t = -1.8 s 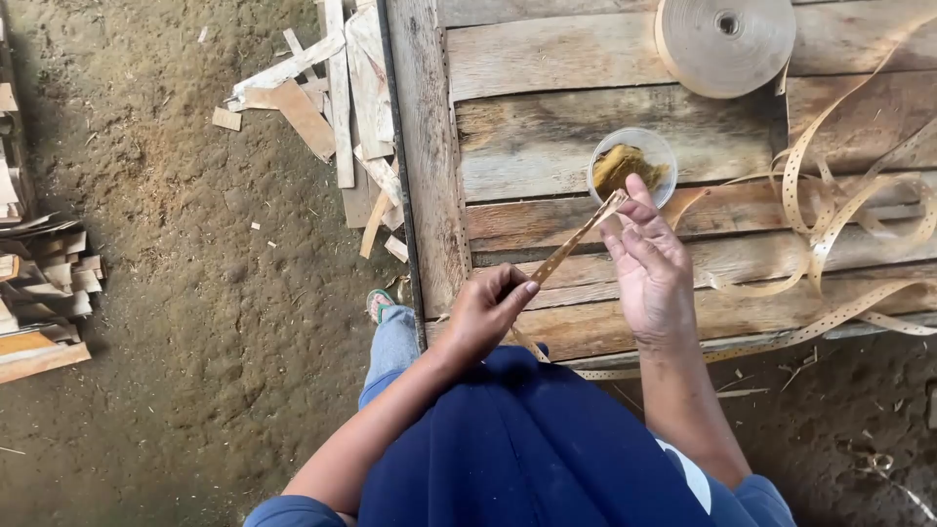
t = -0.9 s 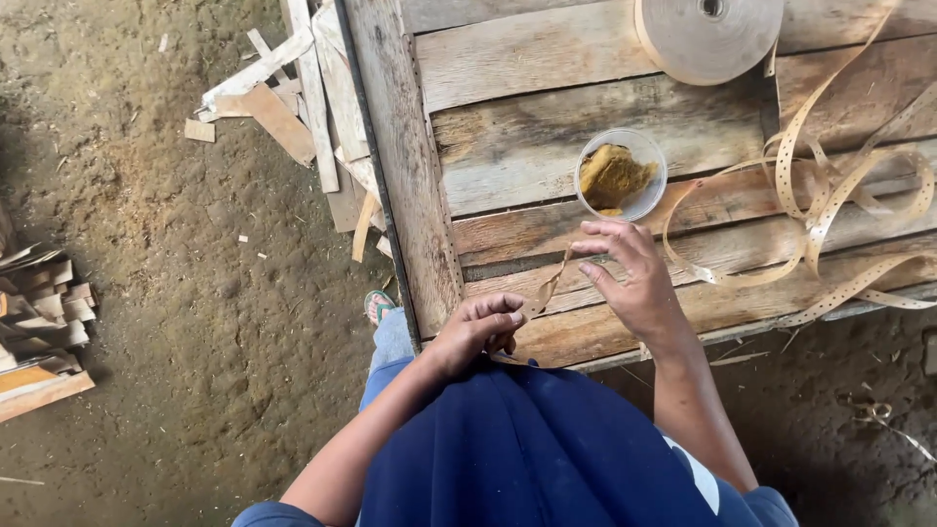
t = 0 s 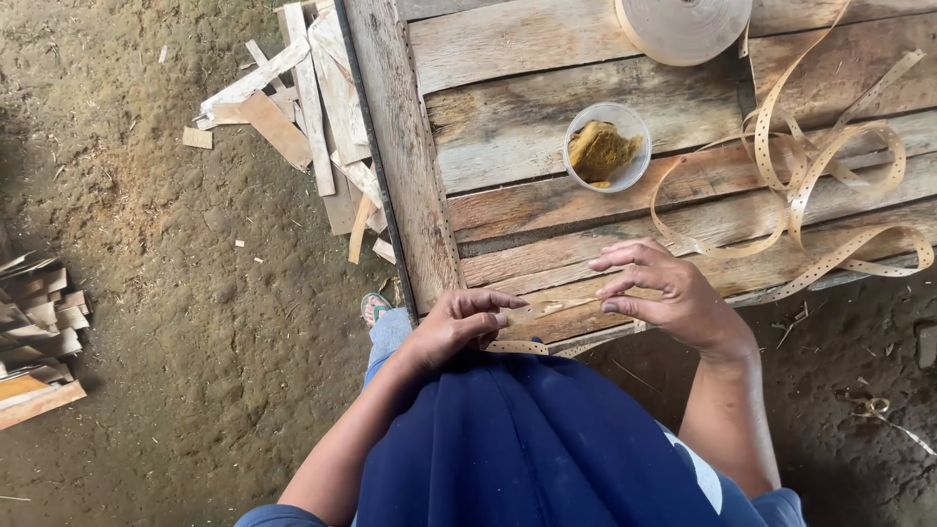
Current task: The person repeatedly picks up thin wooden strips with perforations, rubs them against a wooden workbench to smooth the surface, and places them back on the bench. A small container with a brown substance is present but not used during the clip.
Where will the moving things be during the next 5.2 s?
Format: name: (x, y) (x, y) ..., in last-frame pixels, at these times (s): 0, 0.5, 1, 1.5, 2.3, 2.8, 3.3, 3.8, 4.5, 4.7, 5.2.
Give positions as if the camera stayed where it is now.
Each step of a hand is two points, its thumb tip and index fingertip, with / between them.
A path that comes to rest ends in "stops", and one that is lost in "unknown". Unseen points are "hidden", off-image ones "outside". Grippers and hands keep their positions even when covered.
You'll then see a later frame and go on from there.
long perforated paper tape strip: (553, 307) (570, 331) (562, 345) (564, 346) (534, 375) (529, 306) (548, 327) (553, 324) (521, 292) (514, 293) (530, 313)
left hand: (504, 325)/(519, 310) (508, 349)/(527, 331) (517, 360)/(538, 343) (520, 365)/(540, 347) (511, 370)/(514, 367) (519, 335)/(523, 293) (535, 355)/(548, 309) (540, 343)/(542, 341) (515, 315)/(542, 291) (504, 310)/(533, 290) (531, 333)/(528, 380)
right hand: (599, 307)/(599, 300) (633, 328)/(622, 322) (601, 340)/(603, 326) (604, 333)/(604, 327) (644, 317)/(655, 320) (574, 307)/(586, 301) (563, 335)/(560, 332) (573, 310)/(575, 308) (579, 285)/(544, 271) (551, 294)/(544, 282) (545, 314)/(553, 304)

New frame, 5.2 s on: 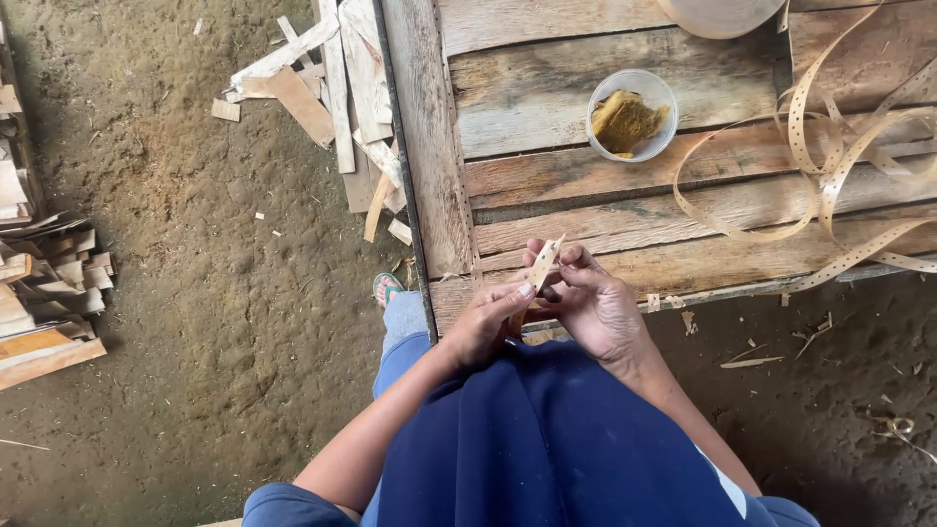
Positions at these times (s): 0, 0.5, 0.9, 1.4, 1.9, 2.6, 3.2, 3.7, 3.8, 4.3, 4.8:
long perforated paper tape strip: (542, 266) (559, 290) (584, 307) (550, 279) (530, 281) (517, 281) (514, 275) (520, 277) (522, 276) (526, 271) (530, 271)
left hand: (541, 284)/(535, 332) (555, 304)/(576, 291) (562, 318)/(572, 297) (543, 294)/(529, 334) (519, 289)/(557, 292) (507, 293)/(548, 283) (507, 285)/(543, 269) (515, 285)/(549, 271) (515, 284)/(551, 271) (521, 279)/(556, 267) (525, 279)/(559, 268)
right hand: (556, 270)/(565, 261) (566, 274)/(563, 260) (575, 290)/(587, 267) (590, 292)/(587, 275) (558, 293)/(557, 286) (577, 290)/(565, 292) (638, 264)/(625, 258) (634, 279)/(618, 269) (630, 285)/(622, 267) (617, 282)/(615, 272) (602, 291)/(586, 285)

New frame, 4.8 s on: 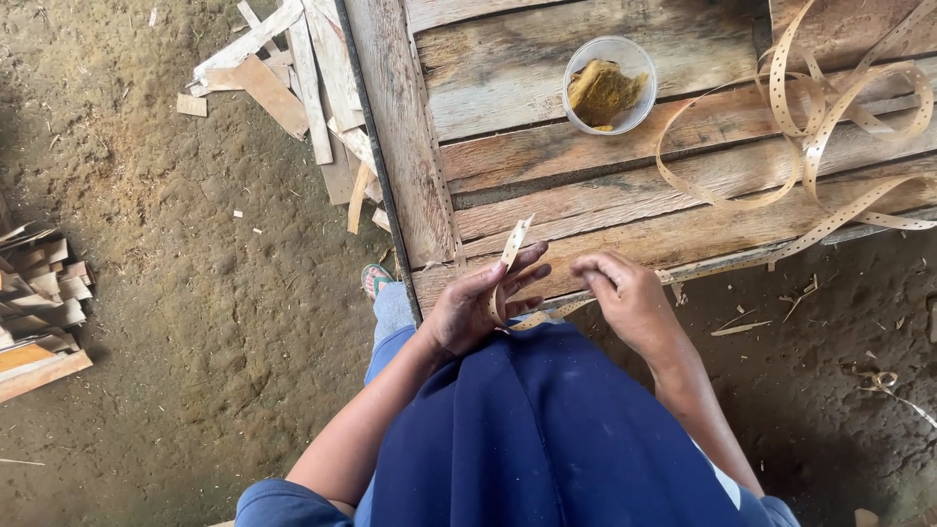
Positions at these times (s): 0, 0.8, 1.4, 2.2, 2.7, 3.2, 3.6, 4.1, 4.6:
long perforated paper tape strip: (508, 256) (516, 257) (522, 255) (523, 254) (526, 252) (528, 249) (583, 227) (628, 237) (584, 158)
left hand: (503, 265)/(538, 251) (509, 264)/(545, 254) (518, 263)/(550, 252) (520, 263)/(549, 252) (522, 260)/(552, 250) (523, 258)/(553, 248) (574, 232)/(601, 253) (585, 224)/(643, 227) (577, 218)/(579, 189)
right hand: (584, 272)/(567, 266) (626, 284)/(599, 271) (624, 300)/(604, 277) (624, 281)/(611, 262) (604, 285)/(602, 262) (621, 287)/(612, 285) (616, 235)/(566, 207) (657, 238)/(628, 228) (640, 78)/(663, 36)

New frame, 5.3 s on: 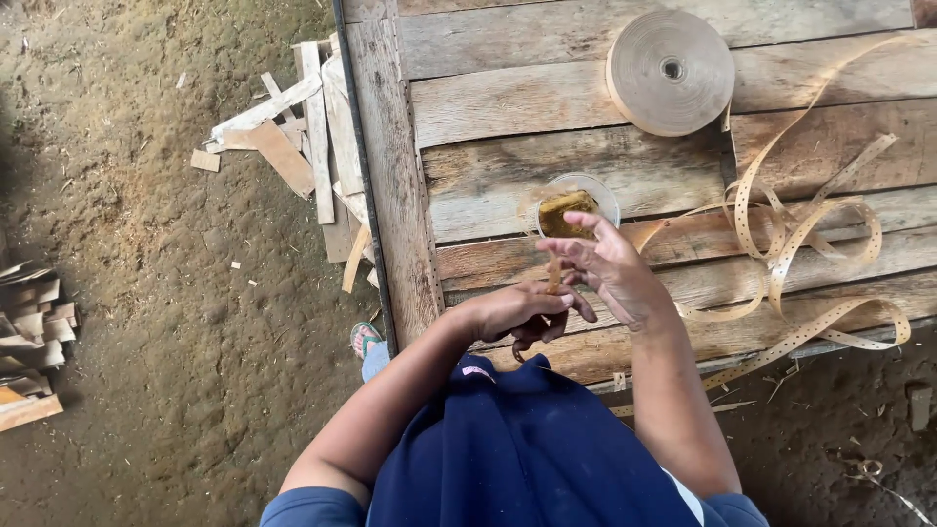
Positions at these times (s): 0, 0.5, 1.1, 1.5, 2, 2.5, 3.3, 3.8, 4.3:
long perforated paper tape strip: (555, 274) (617, 208) (579, 204) (554, 209) (449, 198) (488, 284) (430, 198) (428, 181) (421, 189)
left hand: (571, 296)/(590, 316) (550, 281)/(565, 294) (550, 227)/(558, 261) (544, 203)/(558, 252) (456, 256)/(527, 255) (444, 266)/(492, 237) (402, 80)/(401, 82) (407, 59)/(399, 63) (404, 56)/(398, 24)
right hand: (565, 242)/(567, 217) (653, 145)/(710, 97) (579, 265)/(550, 215) (591, 251)/(549, 210) (591, 229)/(560, 186) (510, 324)/(495, 287) (451, 290)/(452, 293) (442, 267)/(442, 273) (437, 262)/(439, 269)

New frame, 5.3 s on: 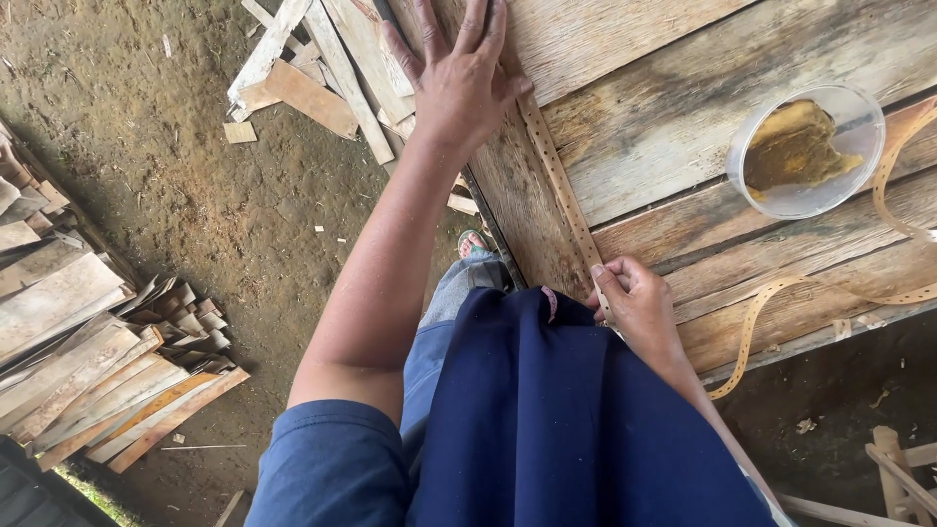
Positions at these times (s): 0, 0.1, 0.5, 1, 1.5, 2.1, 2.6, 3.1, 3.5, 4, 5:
long perforated paper tape strip: (568, 205) (569, 206) (576, 217) (579, 232) (560, 243) outside outside (579, 51) (603, 121) (795, 221) (807, 159)
left hand: (532, 83)/outside (537, 94)/outside (545, 113)/(542, 54) (556, 152)/(539, 54) (570, 174)/(538, 51) (566, 167)/(500, 49) (564, 168)/(499, 54) (561, 176)/(507, 52) (561, 146)/(507, 56) (730, 287)/(738, 292) (781, 229)/(789, 257)
right hand: (594, 267)/(599, 289) (595, 268)/(600, 288) (597, 270)/(604, 291) (597, 272)/(604, 295) (543, 292)/(559, 300) (514, 59)/outside outside (525, 131)/(585, 59) (552, 203)/(606, 129) (860, 204)/outside (792, 214)/(749, 179)

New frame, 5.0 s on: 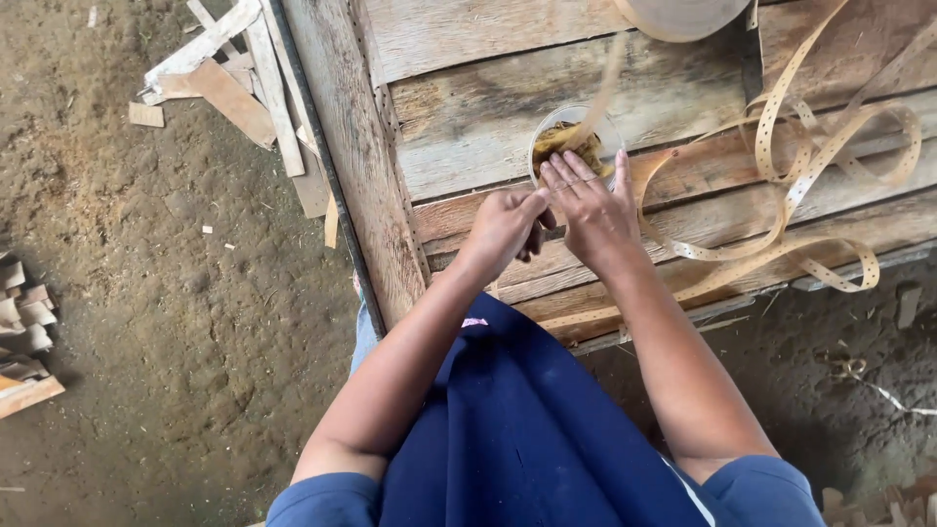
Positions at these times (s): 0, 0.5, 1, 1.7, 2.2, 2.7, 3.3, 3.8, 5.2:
long perforated paper tape strip: (571, 149) (448, 302) (488, 352) (439, 293) (433, 274) (431, 270) (430, 281) (434, 293) (447, 330)
left hand: (547, 195)/(555, 224) (446, 343)/(492, 329) (482, 463)/(513, 404) (409, 214)/(398, 193) (407, 177)/(421, 166) (408, 174)/(407, 160) (406, 283)/(413, 283) (427, 226)/(421, 184) (454, 330)/(437, 248)
right hand: (574, 207)/(543, 172) (575, 228)/(547, 160) (481, 382)/(482, 319) (467, 358)/(469, 355) (445, 331)/(447, 348) (441, 328)/(443, 345) (442, 328)/(443, 337) (442, 330)/(442, 348) (441, 345)/(443, 357)

